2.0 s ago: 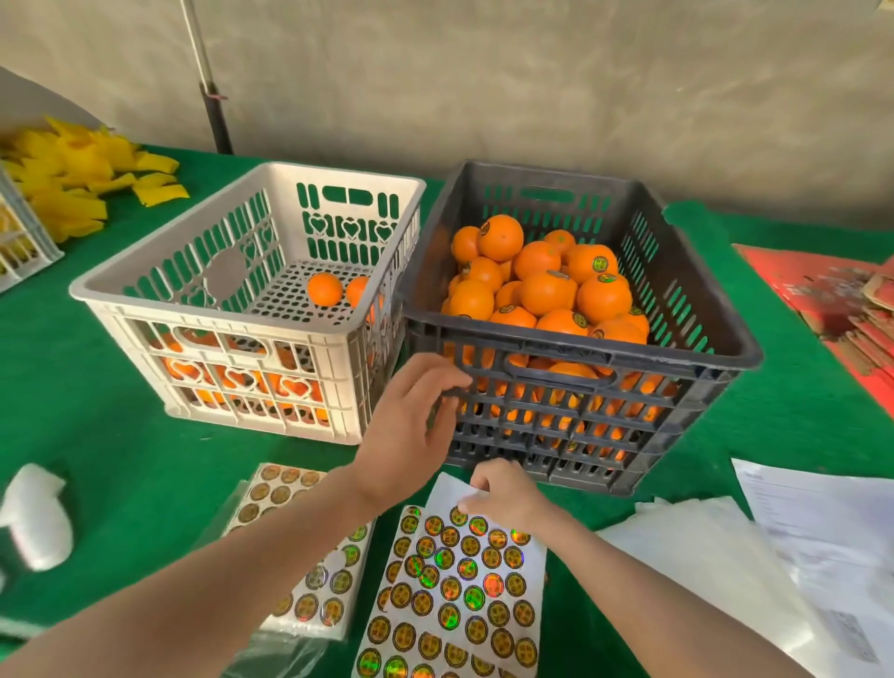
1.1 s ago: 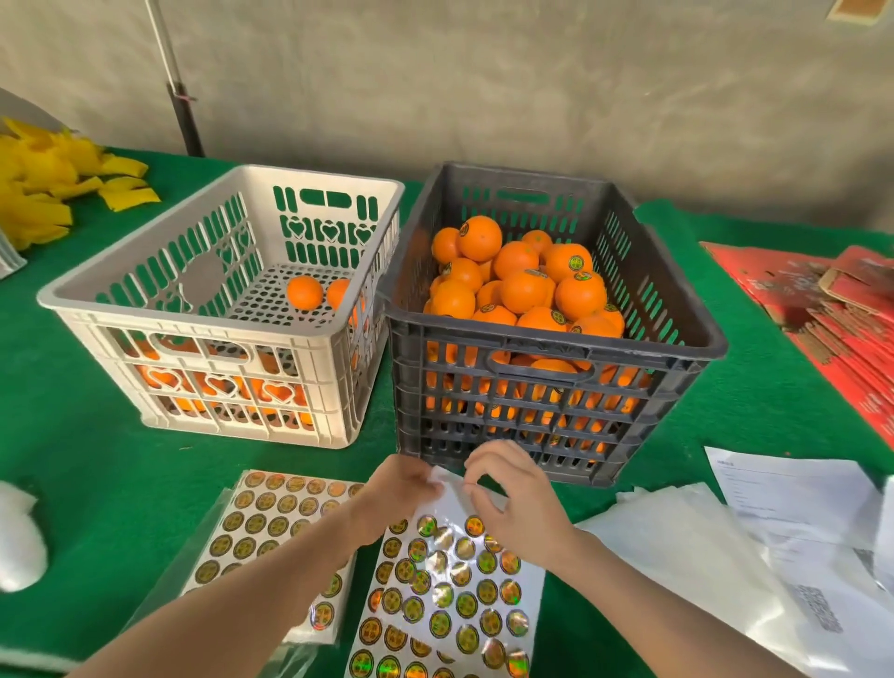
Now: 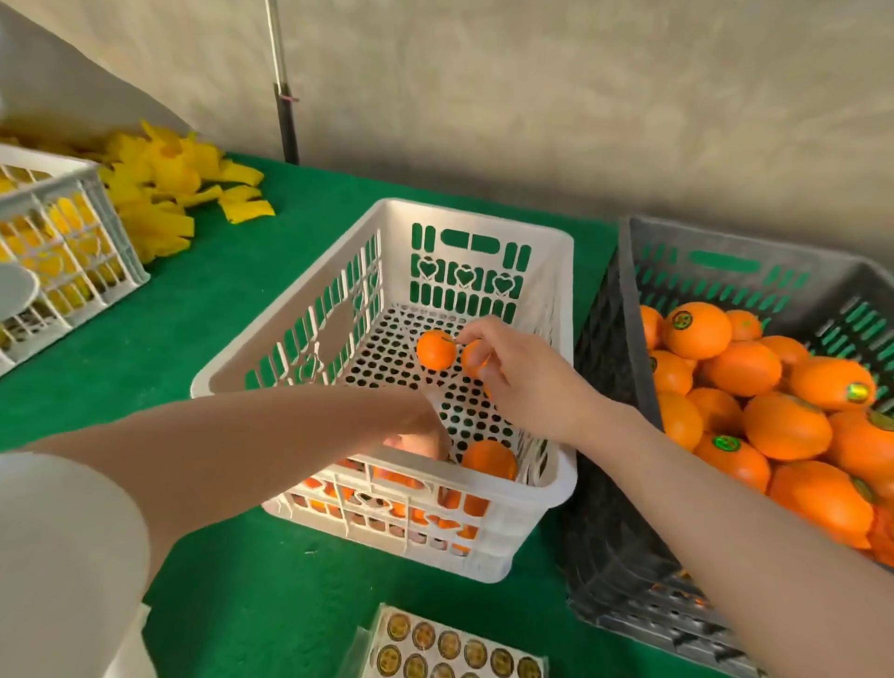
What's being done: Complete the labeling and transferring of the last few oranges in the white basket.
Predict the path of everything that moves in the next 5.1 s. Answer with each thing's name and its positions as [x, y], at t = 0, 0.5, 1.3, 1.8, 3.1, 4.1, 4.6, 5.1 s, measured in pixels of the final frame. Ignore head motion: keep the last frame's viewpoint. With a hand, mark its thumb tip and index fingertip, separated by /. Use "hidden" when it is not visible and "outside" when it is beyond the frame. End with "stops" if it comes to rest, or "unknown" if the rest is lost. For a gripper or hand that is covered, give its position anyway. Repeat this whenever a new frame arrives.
orange: hidden [455, 347] [494, 325] [788, 290] hidden hidden hidden hidden
orange: [489, 463] [489, 463] [489, 463] [489, 463] [500, 367] [669, 669] outside outside
round holographic sticker: hidden [506, 315] [518, 317] [799, 271] hidden hidden hidden hidden
left hand: [425, 468]/[423, 459] [476, 328]/[475, 326] [512, 286]/[525, 305] [485, 321]/[501, 314] [524, 373]/[502, 339] outside/[660, 600] outside/[676, 667] outside/[664, 638]
right hand: [485, 361]/[454, 333] [506, 302]/[501, 311] [510, 309]/[534, 243] [772, 308]/[843, 254] [553, 387]/[537, 389] outside outside outside

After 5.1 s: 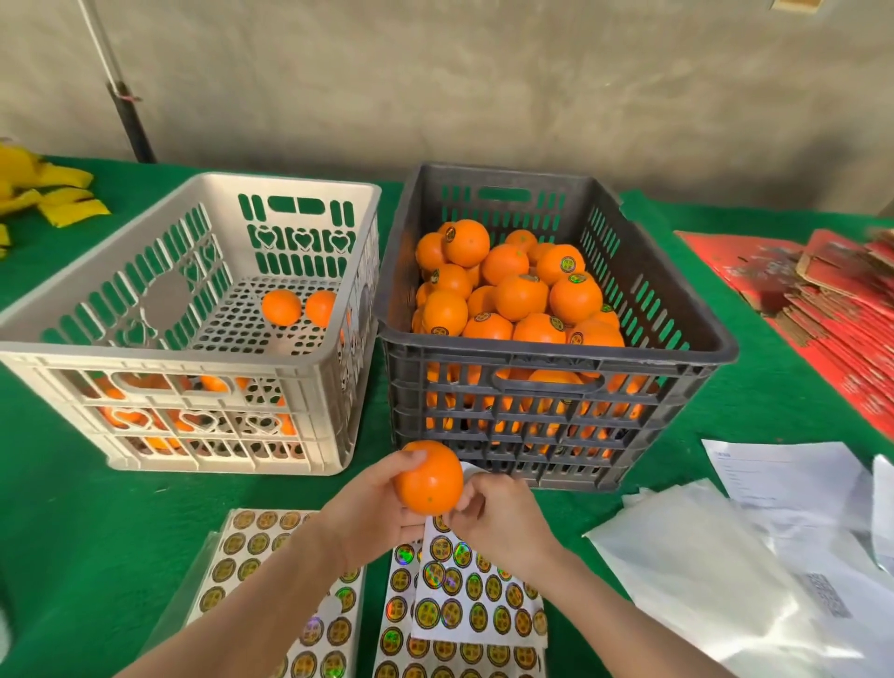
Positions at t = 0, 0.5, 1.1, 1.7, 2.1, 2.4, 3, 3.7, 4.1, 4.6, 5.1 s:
orange: [429, 477] [426, 480] [410, 495] [427, 467] [437, 463] [453, 444] [537, 193] hidden hidden hidden hidden
orange: [218, 382] [218, 382] [218, 382] [218, 382] [218, 382] [218, 382] [218, 382] [218, 382] [218, 382] [250, 323] [249, 312]
round holographic sticker: hidden hidden [457, 518] [448, 483] [449, 484] [456, 433] [538, 183] hidden hidden hidden hidden
left hand: [439, 464]/[438, 458] [427, 457]/[438, 462] [428, 484]/[418, 469] [434, 476]/[449, 444] [435, 470]/[466, 444] [454, 408]/[475, 428] [468, 311]/[447, 303] [379, 236]/[390, 230] [239, 343]/[253, 322] [265, 334]/[273, 308] [261, 376]/[279, 286]
right hand: [448, 510]/[452, 517] [438, 522]/[450, 518] [458, 520]/[455, 523] [446, 475]/[457, 484] [443, 472]/[469, 439] [420, 477]/[423, 375] [510, 223]/[545, 168] [396, 172]/[393, 149] [283, 323]/[252, 276] [277, 280]/[262, 262] [409, 444]/[397, 450]

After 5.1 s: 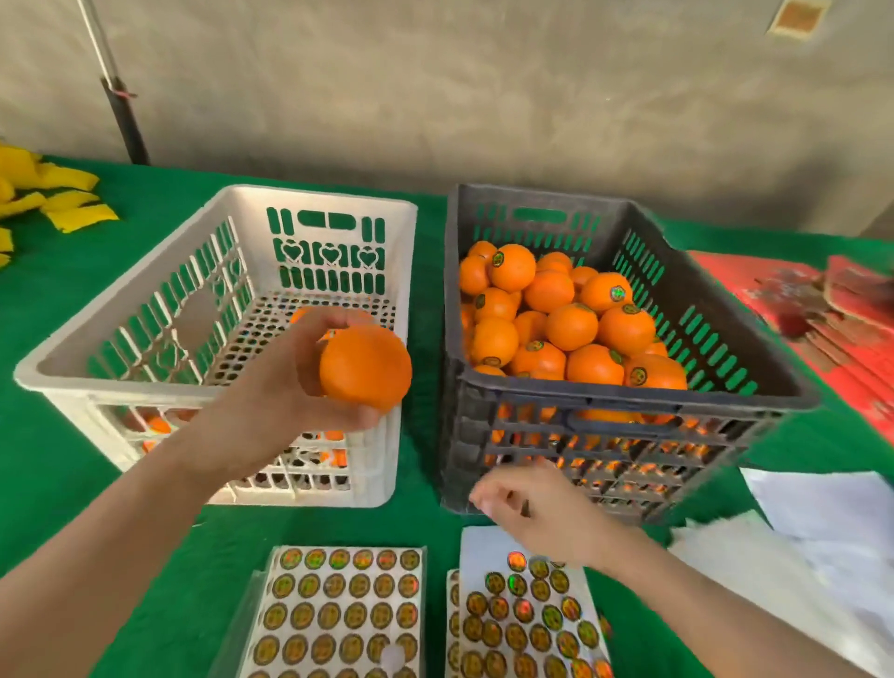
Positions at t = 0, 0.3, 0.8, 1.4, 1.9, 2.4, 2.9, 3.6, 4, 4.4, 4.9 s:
partly used sticker sheet: [528, 608] [528, 608] [531, 638] [568, 646] [579, 660] [608, 667] stops
orange: [365, 368] [452, 489] [476, 535] [517, 538] [514, 538] [510, 527] [529, 508] [559, 521] [652, 349] [588, 347] hidden
round holographic sticker: hidden hidden hidden hidden hidden [553, 495] [549, 509] [558, 536] [662, 356] [572, 338] hidden
left hand: [372, 435]/[378, 331] [474, 541]/[462, 469] [500, 551]/[478, 523] [539, 547]/[532, 531] [539, 544]/[525, 524] [531, 569]/[509, 488] [519, 486]/[531, 458] [547, 508]/[551, 470] [604, 303]/[592, 309] [515, 329]/[517, 307] [522, 330]/[521, 317]
right hand: [480, 486]/[464, 491] [522, 529]/[508, 500] [526, 557]/[508, 517] [533, 557]/[528, 546] [530, 552]/[528, 553] [549, 520]/[552, 497] [551, 501]/[547, 510] [555, 530]/[579, 456] [580, 388]/[642, 300] [581, 386]/[558, 332] [606, 382]/[602, 365]

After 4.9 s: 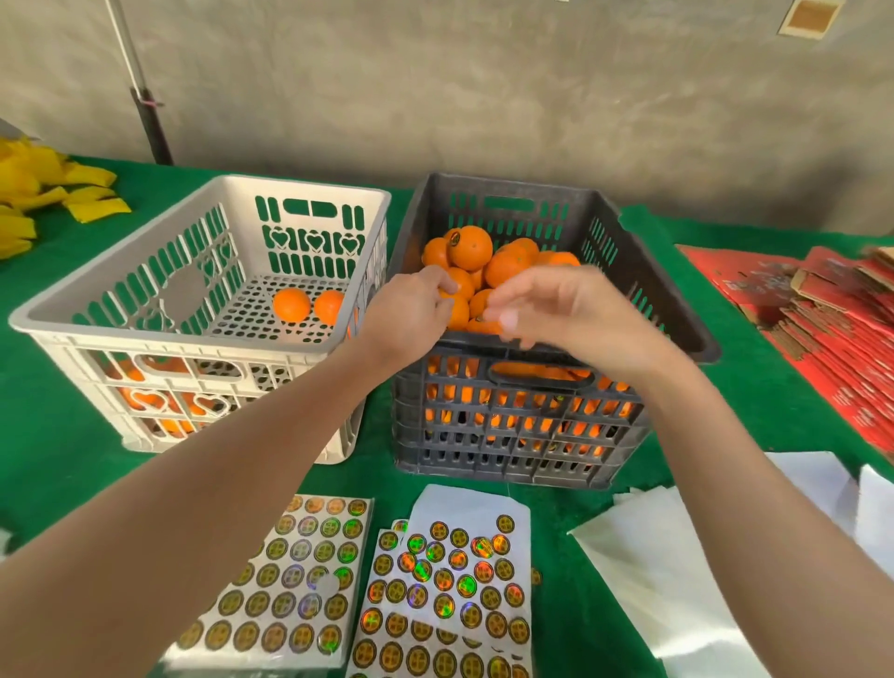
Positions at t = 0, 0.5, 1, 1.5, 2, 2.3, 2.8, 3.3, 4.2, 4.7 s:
partly used sticker sheet: [461, 566] [460, 568] [443, 562] [434, 564] [426, 538] [426, 538] hidden hidden hidden hidden
orange: [291, 305] [291, 305] [291, 305] [291, 305] [291, 305] [291, 305] [286, 298] [290, 298] [328, 238] [411, 276]
round holographic sticker: hidden hidden [480, 509] [464, 506] [407, 389] [259, 188] [274, 215] [285, 210] [317, 216] [412, 262]
left hand: [447, 290]/[450, 280] [441, 303]/[439, 281] [459, 509]/[453, 486] [442, 511]/[448, 501] [415, 402]/[417, 406] [210, 248]/[227, 239] [283, 285]/[281, 274] [291, 306]/[304, 279] [306, 200]/[319, 175] [395, 236]/[416, 228]
right hand: [492, 322]/[486, 306] [493, 504]/[502, 514] [462, 481]/[464, 470] [466, 500]/[462, 499] [418, 380]/[418, 384] [313, 244]/[267, 185] [298, 262]/[276, 210] [297, 247]/[289, 209] [319, 214]/[318, 216] [370, 282]/[401, 200]

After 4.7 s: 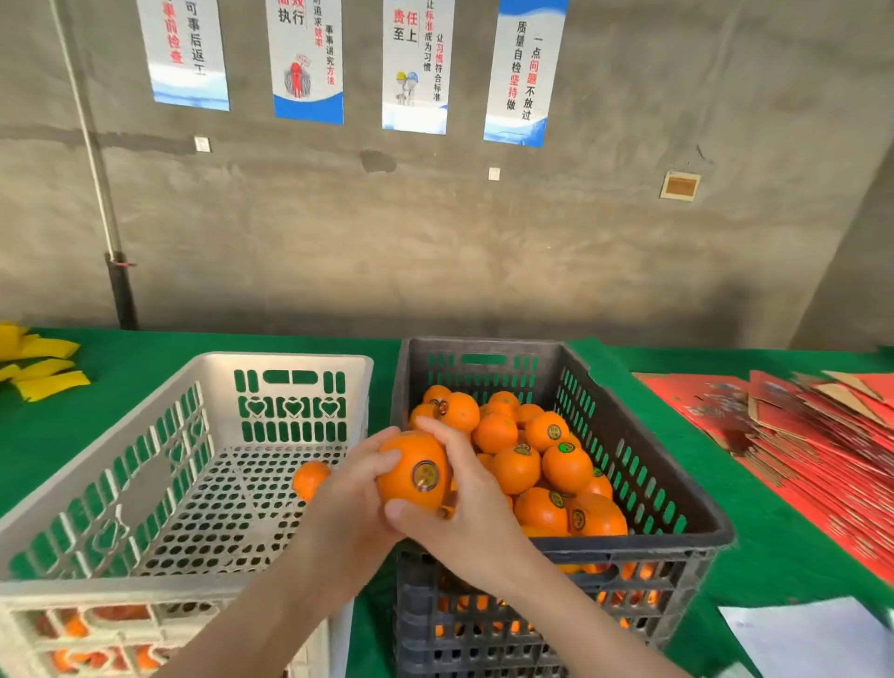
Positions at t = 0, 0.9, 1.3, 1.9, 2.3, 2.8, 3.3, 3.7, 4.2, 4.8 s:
orange: [413, 471] [561, 410] stops
orange: [311, 481] [311, 481] [311, 481] [289, 532] [271, 503] [292, 552] outside outside outside outside
orange: [333, 501] [333, 501] [333, 501] [312, 540] [307, 567] hidden hidden hidden hidden hidden
left hand: [406, 451]/[421, 429] [458, 483]/[463, 468] [284, 463]/[281, 439] [332, 535]/[311, 501] [286, 501]/[309, 485] [285, 637]/[317, 503] outside outside outside [446, 670]/[453, 636]
right hand: [383, 506]/[410, 414] [470, 383]/[480, 356] [304, 422]/[294, 398] [306, 444]/[292, 427] [314, 418]/[298, 418] outside outside outside outside outside

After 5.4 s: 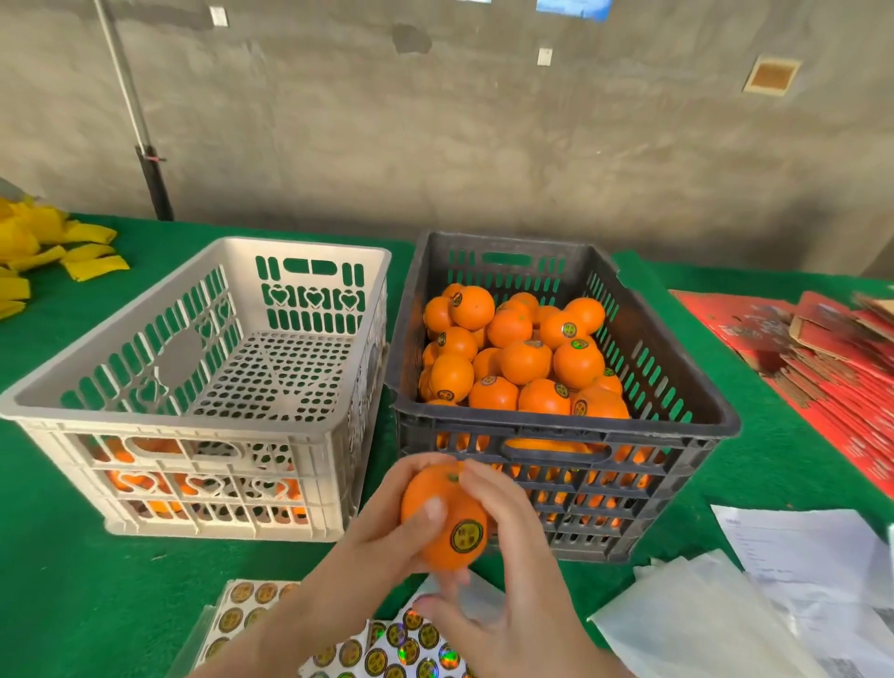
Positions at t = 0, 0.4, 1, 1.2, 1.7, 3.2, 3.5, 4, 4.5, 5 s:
partly used sticker sheet: [426, 636] [426, 636] [426, 636] [458, 674] [460, 667] hidden hidden hidden hidden hidden
orange: [444, 517] [503, 327] [475, 387] [475, 387] [475, 387] [475, 387] [475, 387] [475, 387] hidden hidden
orange: hidden hidden hidden hidden hidden hidden hidden [257, 348] [320, 323] [407, 361]
round holographic sticker: [467, 535] [523, 316] hidden hidden hidden hidden hidden hidden hidden hidden
round holographic sticker: hidden hidden hidden hidden hidden [196, 345] [203, 341] [300, 302] [358, 317] [419, 362]
left hand: [451, 522]/[468, 478] [431, 352]/[446, 336] [419, 344]/[422, 323] [387, 439]/[382, 427] [437, 597]/[429, 601] [183, 424]/[182, 402] [181, 449]/[170, 448] [251, 326]/[279, 331] [312, 314]/[355, 293] [413, 340]/[422, 314]
right hand: [414, 597]/[450, 473] [474, 361]/[506, 291] [447, 460]/[456, 488] [466, 586]/[484, 559] [482, 570]/[477, 549] [238, 393]/[183, 332] [239, 399]/[192, 332] [300, 297]/[298, 300] [360, 305]/[344, 303] [419, 356]/[422, 362]

